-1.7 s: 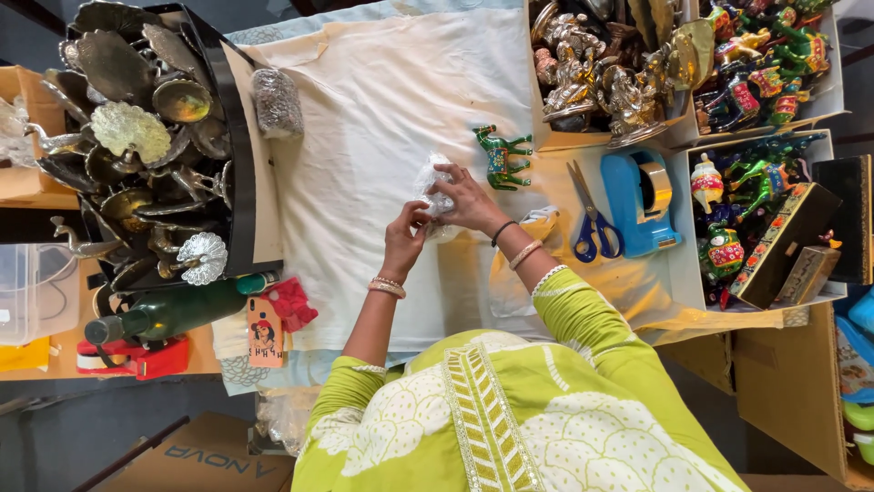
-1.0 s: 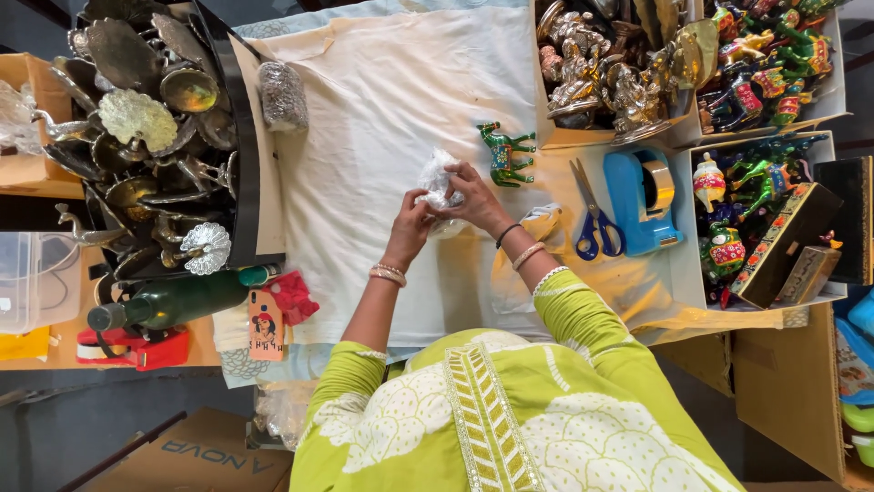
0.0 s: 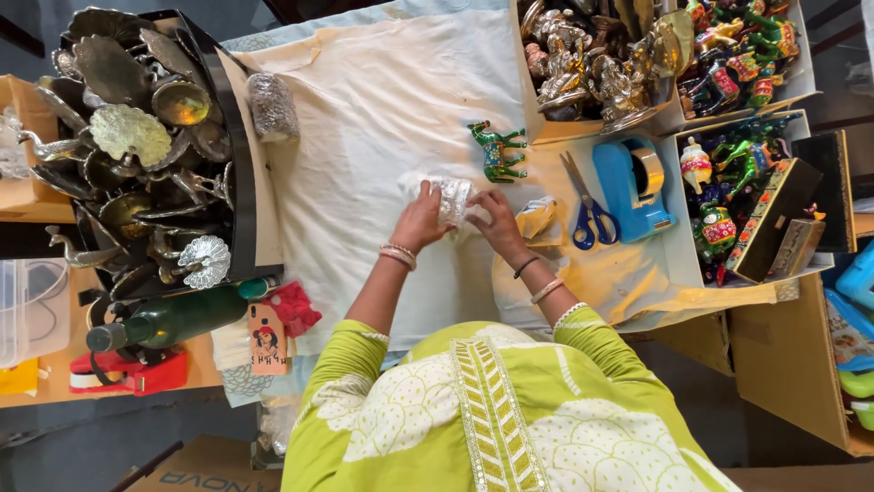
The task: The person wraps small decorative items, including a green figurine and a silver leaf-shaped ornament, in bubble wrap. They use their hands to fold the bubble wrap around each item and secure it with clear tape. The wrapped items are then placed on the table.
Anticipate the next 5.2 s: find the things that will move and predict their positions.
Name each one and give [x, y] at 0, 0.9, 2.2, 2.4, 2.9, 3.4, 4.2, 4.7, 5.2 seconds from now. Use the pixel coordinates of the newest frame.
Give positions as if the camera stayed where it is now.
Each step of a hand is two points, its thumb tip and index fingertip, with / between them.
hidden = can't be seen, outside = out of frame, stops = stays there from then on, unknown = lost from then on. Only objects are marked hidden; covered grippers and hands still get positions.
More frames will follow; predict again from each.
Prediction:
left hand: [454, 226]/[439, 191] [424, 215]/[420, 195] [413, 215]/[413, 206] [420, 215]/[411, 196] [420, 227]/[424, 219] [423, 232]/[423, 224] [425, 240]/[426, 220] [411, 227]/[404, 216] [415, 208]/[410, 204]
right hand: [465, 220]/[468, 203] [451, 221]/[448, 209] [458, 217]/[452, 211] [459, 217]/[452, 211] [461, 218]/[453, 212] [459, 217]/[454, 212] [467, 215]/[423, 206] [464, 215]/[428, 205] [466, 214]/[431, 196]

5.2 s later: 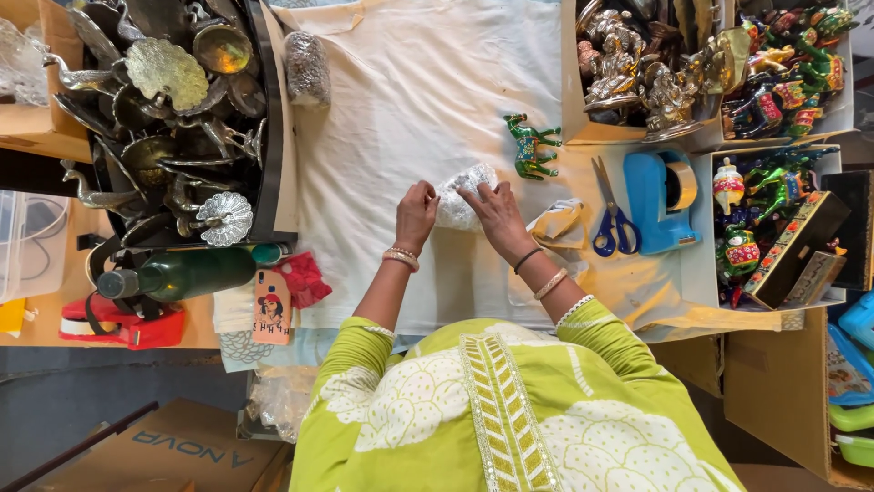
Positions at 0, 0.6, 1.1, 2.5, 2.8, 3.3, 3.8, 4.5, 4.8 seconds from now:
left hand: [438, 197]/[433, 193] [434, 209]/[433, 191] [436, 209]/[441, 201] [440, 208]/[446, 206] [469, 214]/[453, 207] stops
right hand: [490, 210]/[458, 187] [477, 210]/[444, 193] [476, 210]/[446, 195] [483, 213]/[462, 191] [484, 208]/[462, 191] [487, 237]/[494, 216] [474, 209]/[477, 205] [485, 240]/[492, 224] [494, 225]/[480, 213]

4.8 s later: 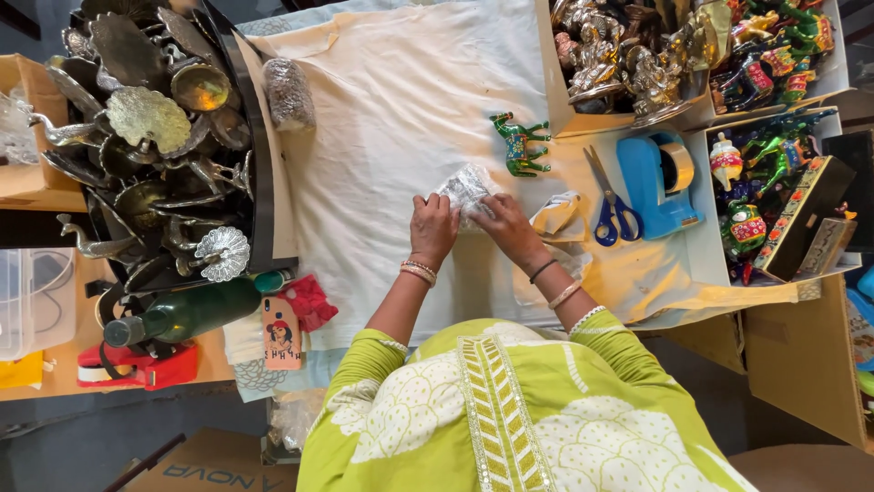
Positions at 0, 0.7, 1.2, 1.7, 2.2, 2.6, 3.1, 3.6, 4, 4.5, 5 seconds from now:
left hand: [457, 212]/[447, 206] [459, 211]/[447, 206] [459, 212]/[448, 209] [477, 210]/[451, 208] [464, 210]/[483, 176] [458, 209]/[484, 181] [455, 210]/[476, 183] [469, 208]/[481, 180] stops
right hand: [487, 224]/[471, 213] [491, 215]/[491, 210] [494, 204]/[497, 198] [495, 201]/[499, 194] [492, 196]/[494, 192] [504, 205]/[501, 194] [686, 210]/[690, 205] [691, 204]/[694, 202] [682, 206]/[689, 206] [679, 216]/[688, 217] [661, 235]/[659, 238]

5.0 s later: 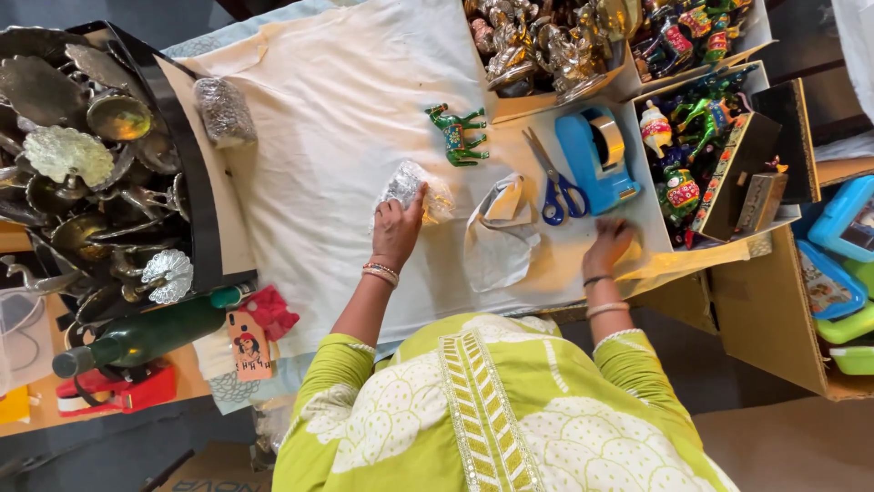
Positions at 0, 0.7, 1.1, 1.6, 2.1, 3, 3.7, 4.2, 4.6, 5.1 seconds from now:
bubble-wrapped silver ornament: [414, 193] [415, 197] [417, 197] [418, 197] [407, 206] [319, 221] [316, 221] [253, 189] [249, 183] [256, 181]
left hand: [418, 211]/[425, 183] [421, 215]/[427, 186] [423, 215]/[428, 187] [402, 227]/[416, 187] [386, 232]/[385, 189] [297, 220]/[268, 207] [313, 230]/[276, 212] [265, 189]/[226, 190] [265, 182]/[223, 190] [270, 179]/[233, 189]
right hand: [618, 215]/[617, 218] [444, 210]/[443, 203] [444, 206]/[452, 191] [444, 199]/[452, 197] [424, 171]/[422, 181] [317, 184]/[319, 193] [317, 183]/[322, 191] [367, 204]/[356, 182] [365, 209]/[356, 188] [366, 208]/[357, 189]

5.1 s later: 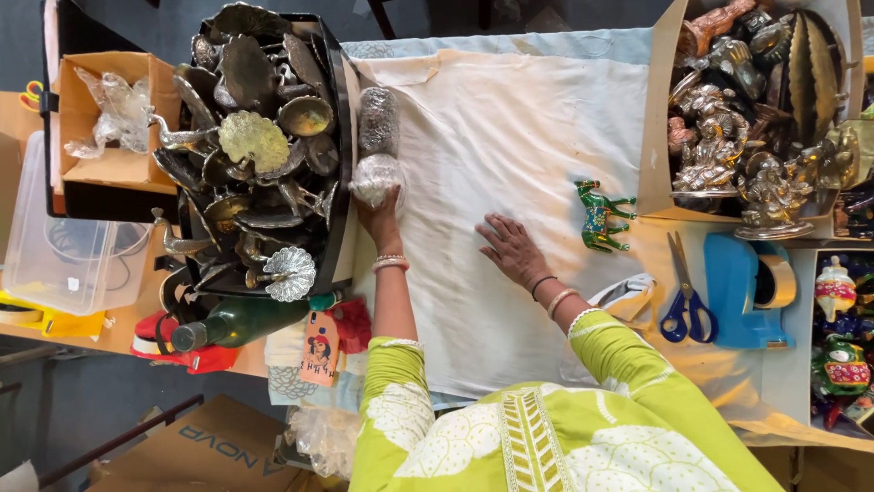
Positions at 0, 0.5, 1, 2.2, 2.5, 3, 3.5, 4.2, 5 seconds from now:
bubble-wrapped silver ornament: [377, 182] [383, 188] [390, 192] [387, 187] [387, 187] [386, 183] [396, 194] stops
left hand: [396, 188]/[355, 183] [407, 199]/[361, 188] [388, 202]/[371, 195] [402, 193]/[380, 189] [407, 199]/[373, 197] [414, 199]/[365, 194] [445, 246]/[411, 232] [478, 294]/[456, 266] [465, 374]/[459, 357]
right hand: [481, 249]/[478, 227] [480, 248]/[478, 227] [481, 250]/[477, 229] [481, 249]/[477, 229] [480, 249]/[477, 228] [480, 248]/[477, 228] [481, 247]/[478, 228] [502, 289]/[494, 261] [615, 331]/[609, 319]

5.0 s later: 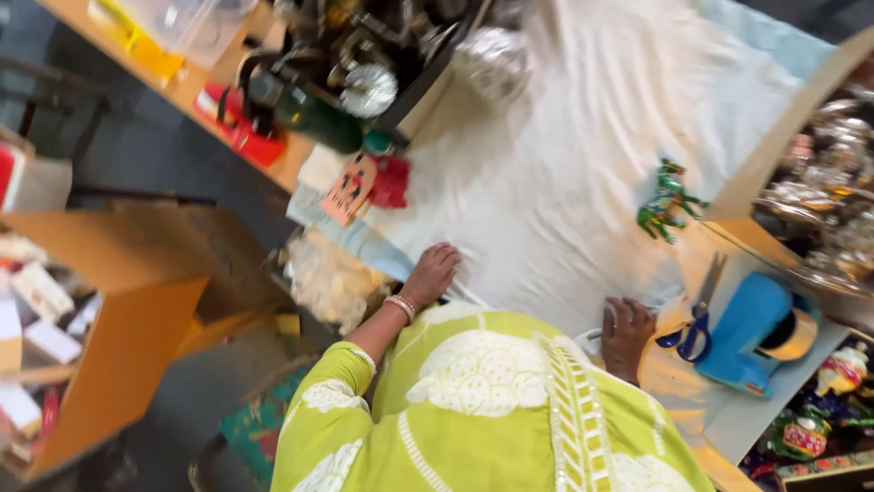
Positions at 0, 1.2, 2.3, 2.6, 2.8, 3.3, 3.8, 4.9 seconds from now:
clear plastic wrap sheet: hidden hidden [375, 319] [381, 326] [405, 325] [515, 208] [589, 204] [601, 261]
left hand: [454, 274]/[458, 257] [345, 316]/[350, 313] [357, 306]/[375, 303] [375, 311]/[381, 302] [369, 295]/[371, 297] [397, 305]/[392, 285] [393, 295]/[379, 279] [377, 292]/[362, 301]
right hand: [605, 312]/[609, 299] [592, 272]/[591, 264] [390, 328]/[380, 322] [412, 326]/[399, 327] [443, 320]/[432, 313] [589, 207]/[591, 192] [633, 238]/[640, 225] [632, 268]/[646, 267]

